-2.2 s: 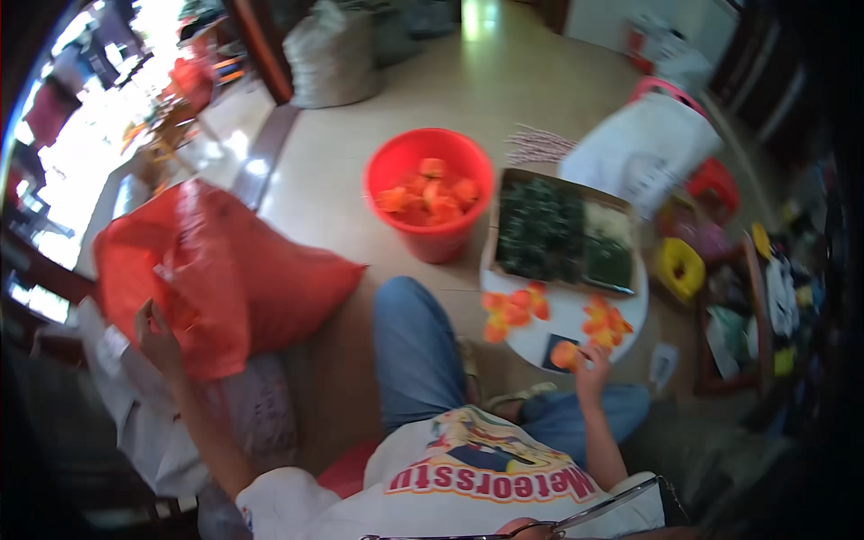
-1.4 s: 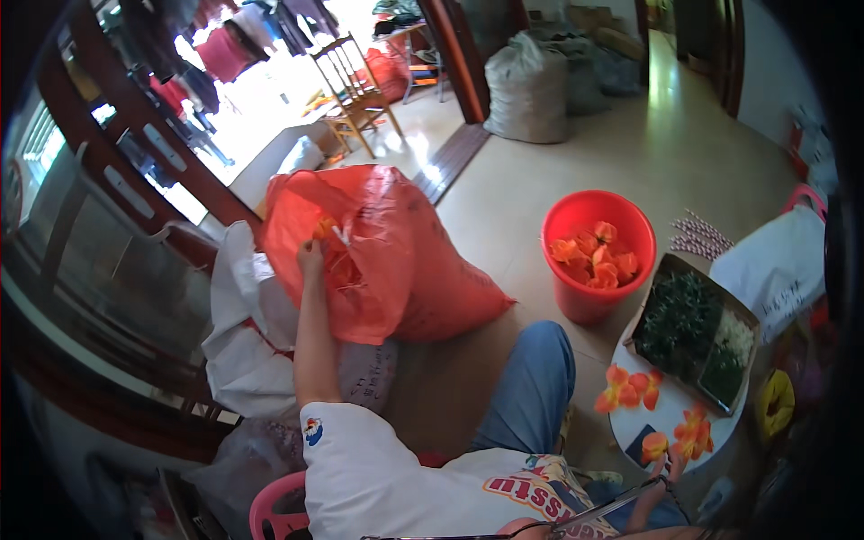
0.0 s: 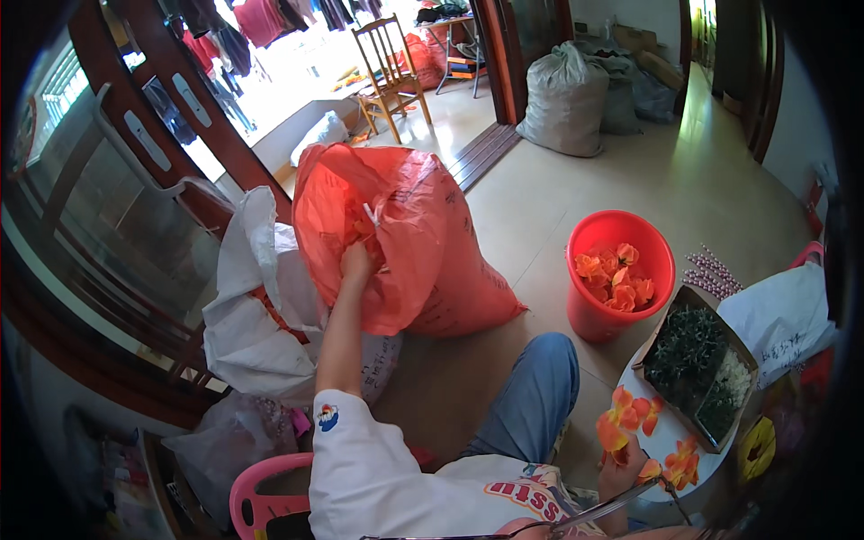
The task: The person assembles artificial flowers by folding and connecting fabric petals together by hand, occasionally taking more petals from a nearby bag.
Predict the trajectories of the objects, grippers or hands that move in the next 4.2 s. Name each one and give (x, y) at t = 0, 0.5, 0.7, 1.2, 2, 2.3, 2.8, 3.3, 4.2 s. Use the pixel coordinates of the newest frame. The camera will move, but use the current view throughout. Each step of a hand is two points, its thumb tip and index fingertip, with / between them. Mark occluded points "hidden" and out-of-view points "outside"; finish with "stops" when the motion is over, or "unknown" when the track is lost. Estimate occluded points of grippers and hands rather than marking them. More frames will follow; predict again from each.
orange-yellow fabric petal piece: (614, 435) (637, 459) (638, 454) (639, 471) (614, 495) (624, 492) (620, 491) (620, 484) (611, 484)
orange-yellow fabric petal piece: hidden (358, 225) (354, 230) (358, 223) (584, 484) (596, 476) (583, 489) (583, 490) (578, 482)
left hand: (377, 247)/(368, 245) (347, 214)/(351, 212) (335, 211)/(341, 204) (334, 208)/(338, 207) (614, 481)/(612, 488) (625, 465)/(627, 465) (614, 478)/(608, 489) (620, 471)/(618, 480) (613, 468)/(608, 473)
right hand: (610, 444)/(613, 436) (631, 458)/(635, 452) (631, 453)/(633, 449) (634, 468)/(645, 463) (613, 500)/(599, 499) (621, 501)/(623, 501) (606, 518)/(614, 511) (605, 517)/(616, 511) (617, 487)/(618, 481)

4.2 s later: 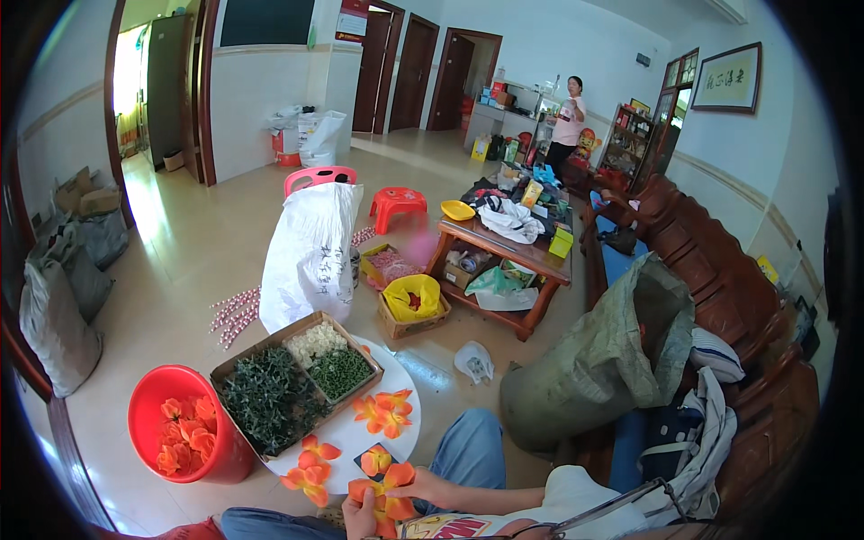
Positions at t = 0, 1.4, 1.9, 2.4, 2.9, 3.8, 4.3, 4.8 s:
orange-yellow fabric petal piece: (387, 491) (386, 493) (385, 500) (382, 501) (391, 500) (395, 494) (382, 485) (394, 452)
orange-yellow fabric petal piece: (383, 521) (386, 527) (387, 530) (386, 529) (390, 533) (392, 528) (391, 524) (373, 498)
left hand: (370, 491)/(377, 491) (364, 495)/(371, 488) (362, 499)/(374, 496) (364, 498)/(371, 492) (372, 506)/(373, 500) (376, 496)/(392, 497) (384, 491)/(386, 487) (369, 473)/(370, 471)
right hand: (389, 491)/(384, 486) (385, 492)/(381, 484) (383, 496)/(382, 491) (383, 493)/(380, 488) (395, 500)/(390, 493) (405, 496)/(394, 494) (405, 483)/(402, 477) (396, 455)/(392, 447)

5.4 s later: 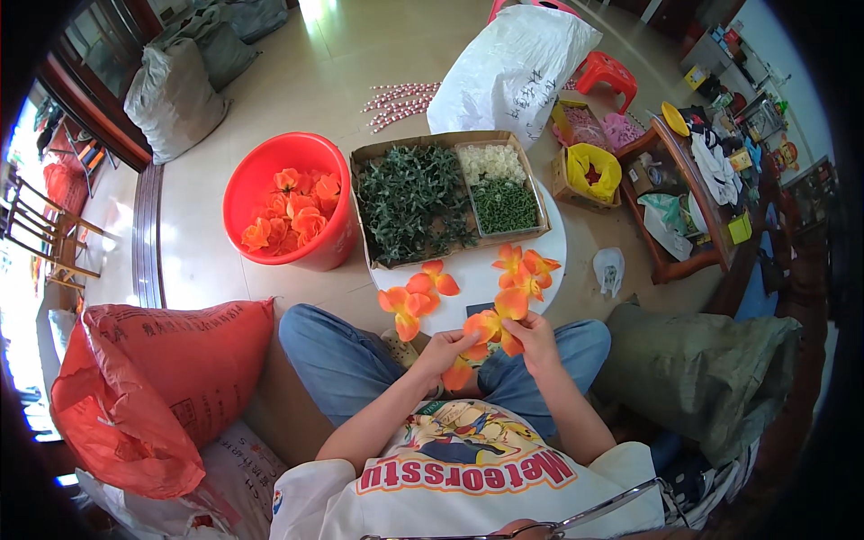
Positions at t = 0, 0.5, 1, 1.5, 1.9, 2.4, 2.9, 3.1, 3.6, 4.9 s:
orange-yellow fabric petal piece: (459, 367) (454, 346) (453, 339) (453, 333) (459, 345) (464, 352) (461, 349) (461, 350) (466, 354) (456, 361)
left hand: (476, 332)/(481, 337) (480, 317)/(476, 321) (479, 308)/(472, 307) (476, 321)/(470, 311) (477, 332)/(476, 319) (477, 337)/(472, 329) (480, 336)/(472, 326) (480, 338)/(472, 326) (482, 343)/(473, 336) (448, 347)/(453, 335)
right hand: (505, 322)/(503, 311) (508, 320)/(503, 313) (506, 323)/(502, 316) (506, 325)/(501, 319) (504, 328)/(501, 321) (501, 330)/(500, 324) (506, 326)/(507, 320) (518, 325)/(528, 315) (499, 325)/(505, 324) (469, 361)/(466, 346)

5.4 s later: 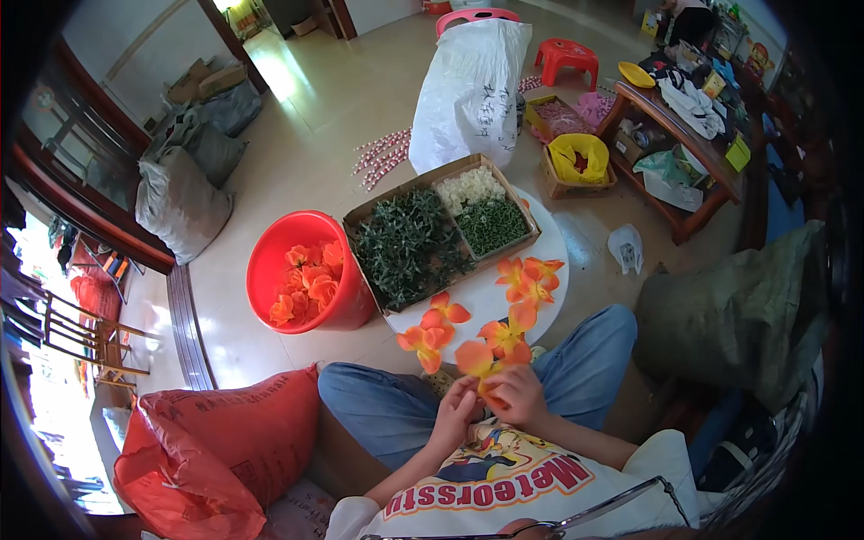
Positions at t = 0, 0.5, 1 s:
left hand: (475, 389)/(477, 377) (477, 385)/(487, 387) (497, 380)/(497, 381)
right hand: (490, 396)/(494, 388) (498, 382)/(507, 361) (505, 376)/(506, 370)

